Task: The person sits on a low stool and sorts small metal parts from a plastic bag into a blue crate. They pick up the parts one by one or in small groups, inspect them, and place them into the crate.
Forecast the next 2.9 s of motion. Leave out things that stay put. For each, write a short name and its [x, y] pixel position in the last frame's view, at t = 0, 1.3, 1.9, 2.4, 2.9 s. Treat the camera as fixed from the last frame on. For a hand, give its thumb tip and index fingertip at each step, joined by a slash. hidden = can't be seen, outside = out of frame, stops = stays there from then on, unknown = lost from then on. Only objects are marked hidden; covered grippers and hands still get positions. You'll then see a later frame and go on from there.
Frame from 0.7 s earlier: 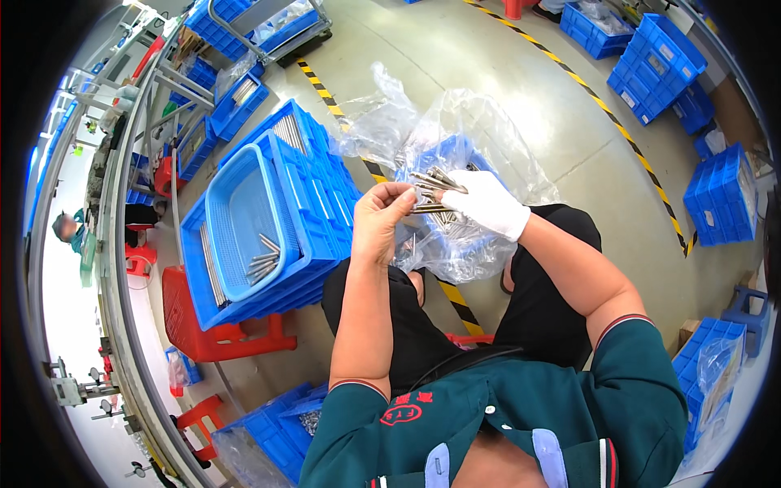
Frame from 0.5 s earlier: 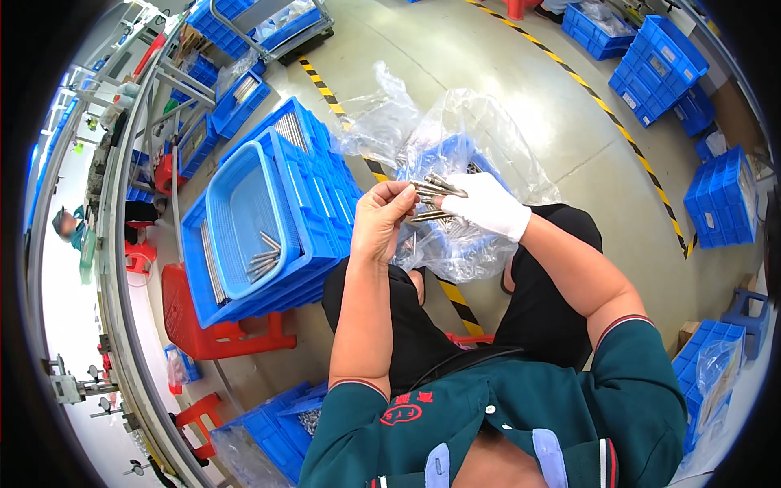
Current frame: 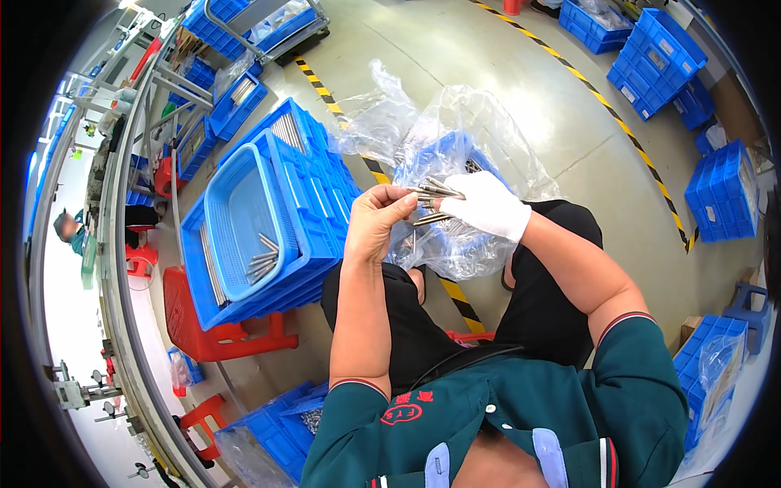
left hand: [412, 196]/[409, 196] [413, 193]/[418, 191] [398, 188]/[402, 187] [404, 193]/[407, 188] [409, 193]/[410, 196]

